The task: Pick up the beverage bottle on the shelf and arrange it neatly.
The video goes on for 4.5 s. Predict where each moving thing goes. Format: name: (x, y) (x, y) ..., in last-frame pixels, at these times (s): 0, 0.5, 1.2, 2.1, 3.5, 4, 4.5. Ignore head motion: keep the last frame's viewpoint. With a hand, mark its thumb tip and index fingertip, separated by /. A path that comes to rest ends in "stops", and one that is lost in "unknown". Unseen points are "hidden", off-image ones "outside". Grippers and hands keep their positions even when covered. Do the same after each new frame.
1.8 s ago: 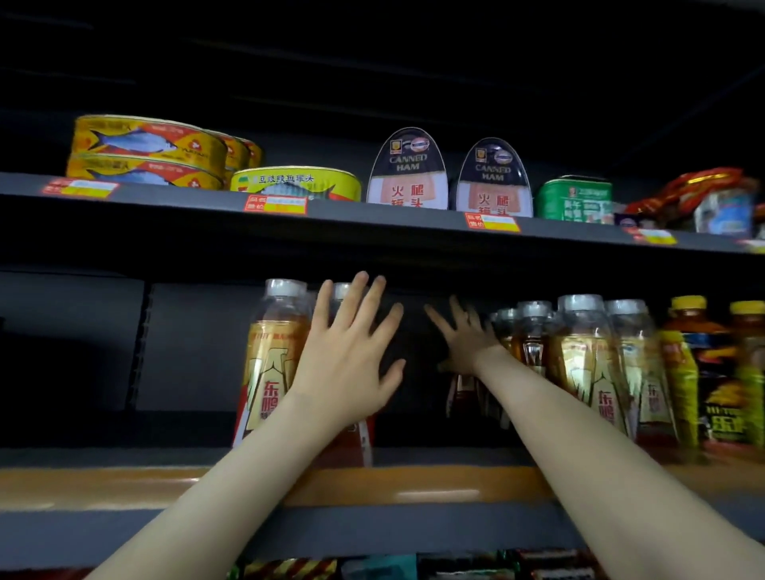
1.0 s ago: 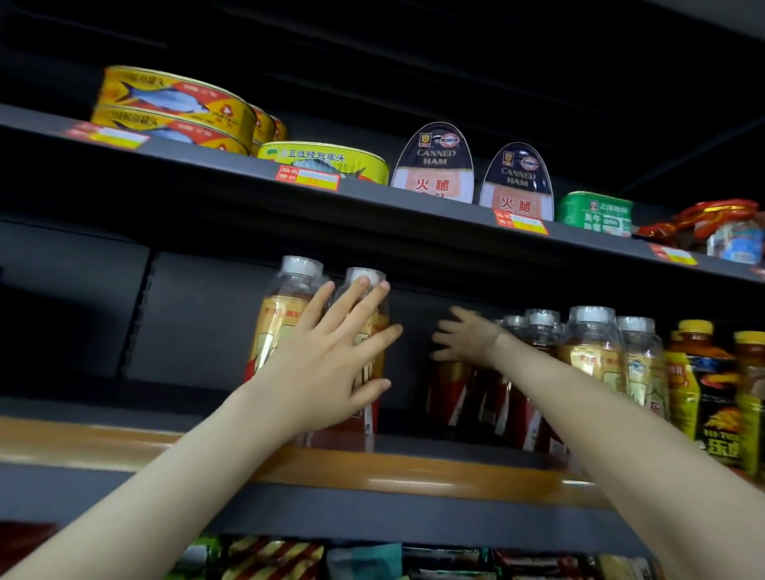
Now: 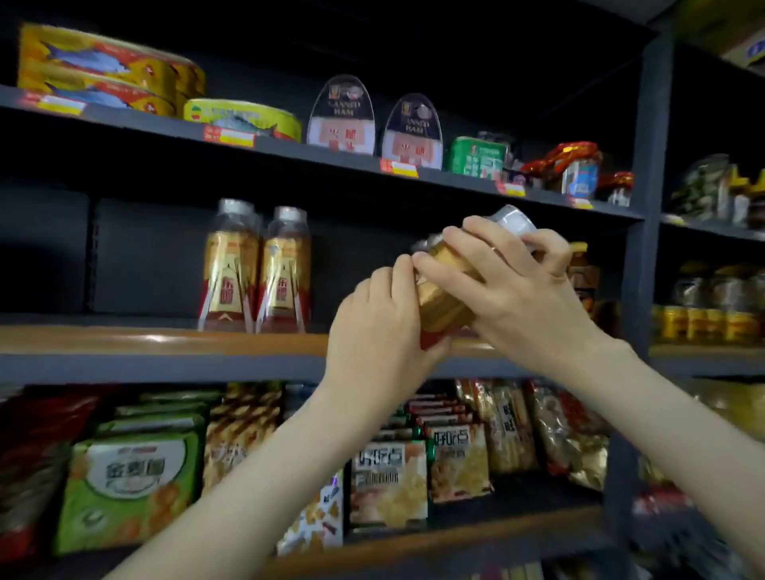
gold and red energy drink bottle: (460, 275) outside outside outside outside (428, 259) (359, 283)
left hand: (446, 338)/(403, 264) outside outside outside outside (288, 311)/(294, 265) (288, 312)/(299, 252)
right hand: (456, 281)/(423, 248) outside outside outside outside/(437, 539) (397, 294)/(471, 217) (342, 285)/(373, 226)

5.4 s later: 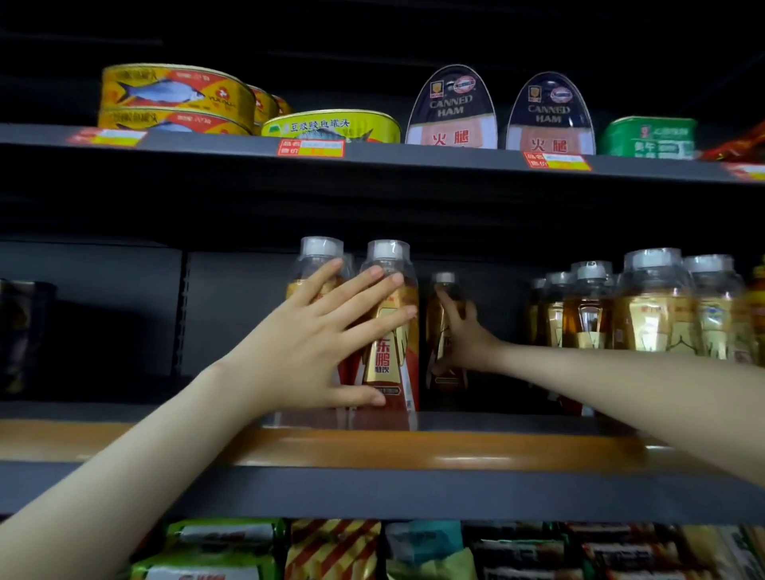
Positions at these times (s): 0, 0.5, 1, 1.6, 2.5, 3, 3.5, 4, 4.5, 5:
gold and red energy drink bottle: (656, 325) (656, 325) (636, 332) (719, 278) hidden hidden hidden hidden hidden hidden
left hand: (387, 385)/(406, 298) (385, 375)/(404, 297) (460, 369)/(432, 331) (710, 413)/(689, 286) unknown
right hand: (430, 371)/(438, 284) (443, 358)/(427, 280) (612, 316)/(688, 229) (721, 326)/outside unknown

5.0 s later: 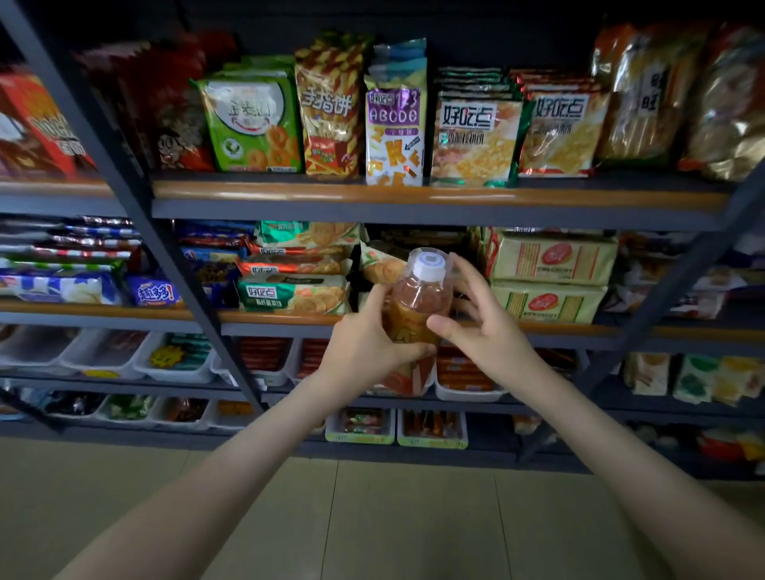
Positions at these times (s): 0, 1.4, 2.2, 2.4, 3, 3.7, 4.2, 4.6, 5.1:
gold and red energy drink bottle: (417, 317) outside outside stops
gold and red energy drink bottle: outside outside outside outside outside (671, 111) (556, 345) (538, 348) (651, 339)
left hand: (435, 338)/(400, 284) outside outside outside outside (720, 68)/(651, 77) (551, 309)/(556, 335) (528, 306)/(532, 339) (643, 327)/(638, 351)
right hand: (423, 318)/(443, 253) outside outside outside outside (694, 128)/outside (602, 386)/(574, 323) (534, 363)/(537, 333) (702, 328)/(620, 326)

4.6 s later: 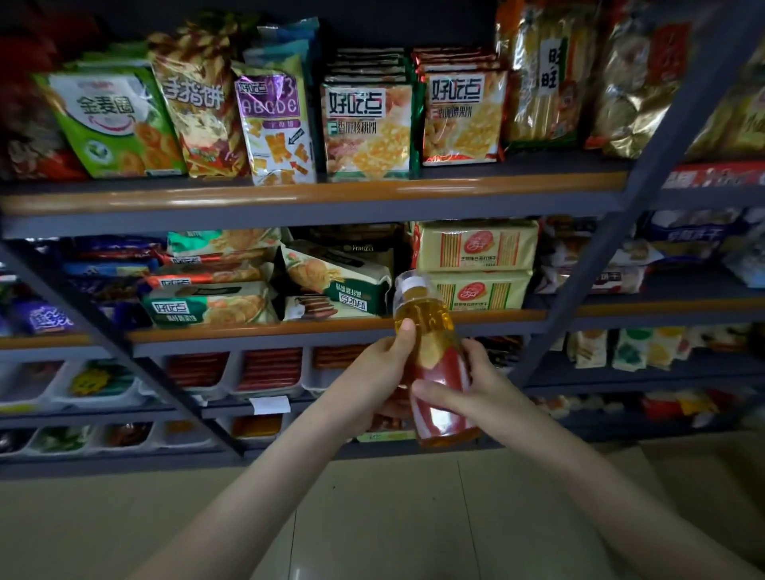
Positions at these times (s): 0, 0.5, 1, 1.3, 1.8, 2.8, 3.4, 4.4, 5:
gold and red energy drink bottle: (433, 359) (535, 343) outside outside outside outside outside hidden hidden
left hand: (417, 315)/(432, 347) (524, 333)/(530, 354) outside outside outside outside outside outside outside
right hand: (415, 381)/(433, 342) (566, 336)/(509, 331) outside outside outside outside outside outside outside

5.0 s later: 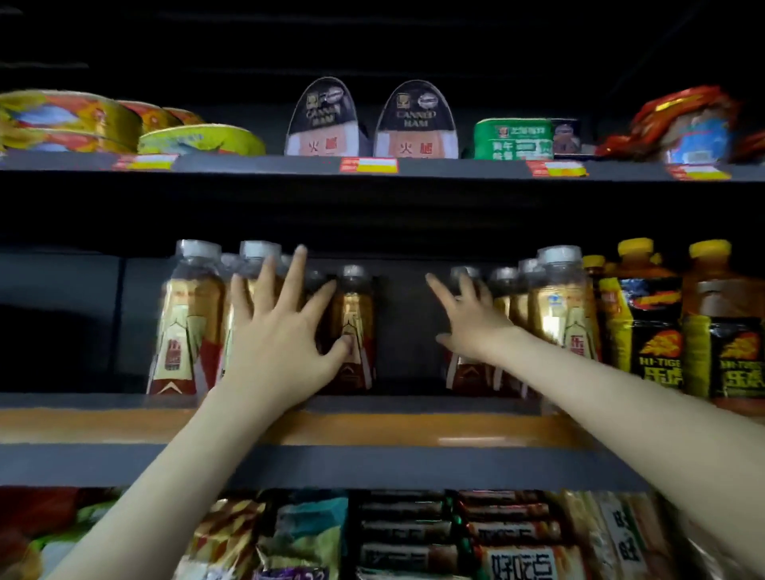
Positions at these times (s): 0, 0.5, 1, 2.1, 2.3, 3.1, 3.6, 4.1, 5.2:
gold and red energy drink bottle: (469, 331) (453, 331) (440, 328) outside outside outside hidden hidden hidden
left hand: (352, 335)/(330, 283) (293, 324)/(299, 284) (285, 324)/(297, 288) outside/(482, 548) outside outside unknown
right hand: (440, 330)/(430, 268) (448, 326)/(436, 272) (430, 323)/(423, 274) (511, 554)/(514, 445) outside outside outside unknown

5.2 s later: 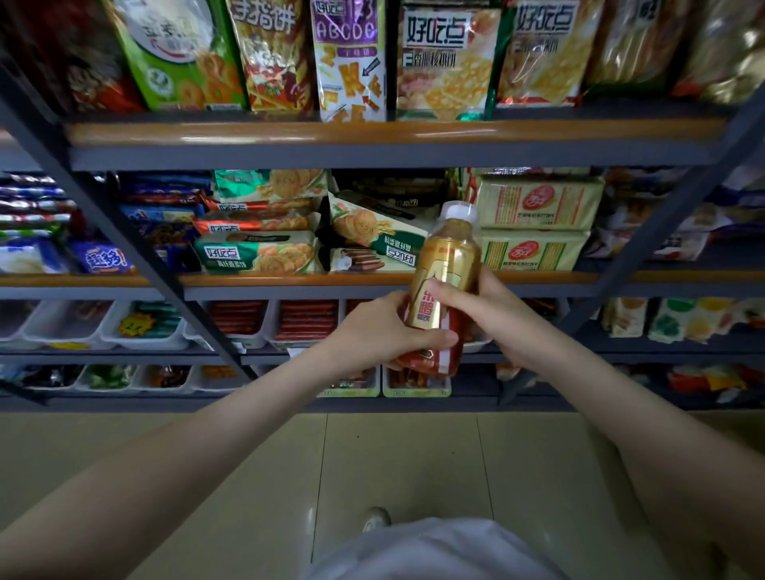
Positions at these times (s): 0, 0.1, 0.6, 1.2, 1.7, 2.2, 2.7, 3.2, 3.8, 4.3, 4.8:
gold and red energy drink bottle: (440, 291) (449, 280) (499, 74) outside outside outside outside outside outside stops
gold and red energy drink bottle: outside outside outside outside outside outside outside outside outside hidden (454, 209)
left hand: (458, 333)/(434, 305) (458, 324)/(435, 292) (487, 129)/(472, 31) outside outside outside outside outside outside unknown
right hand: (418, 282)/(434, 263) (431, 280)/(441, 256) (504, 56)/outside unknown

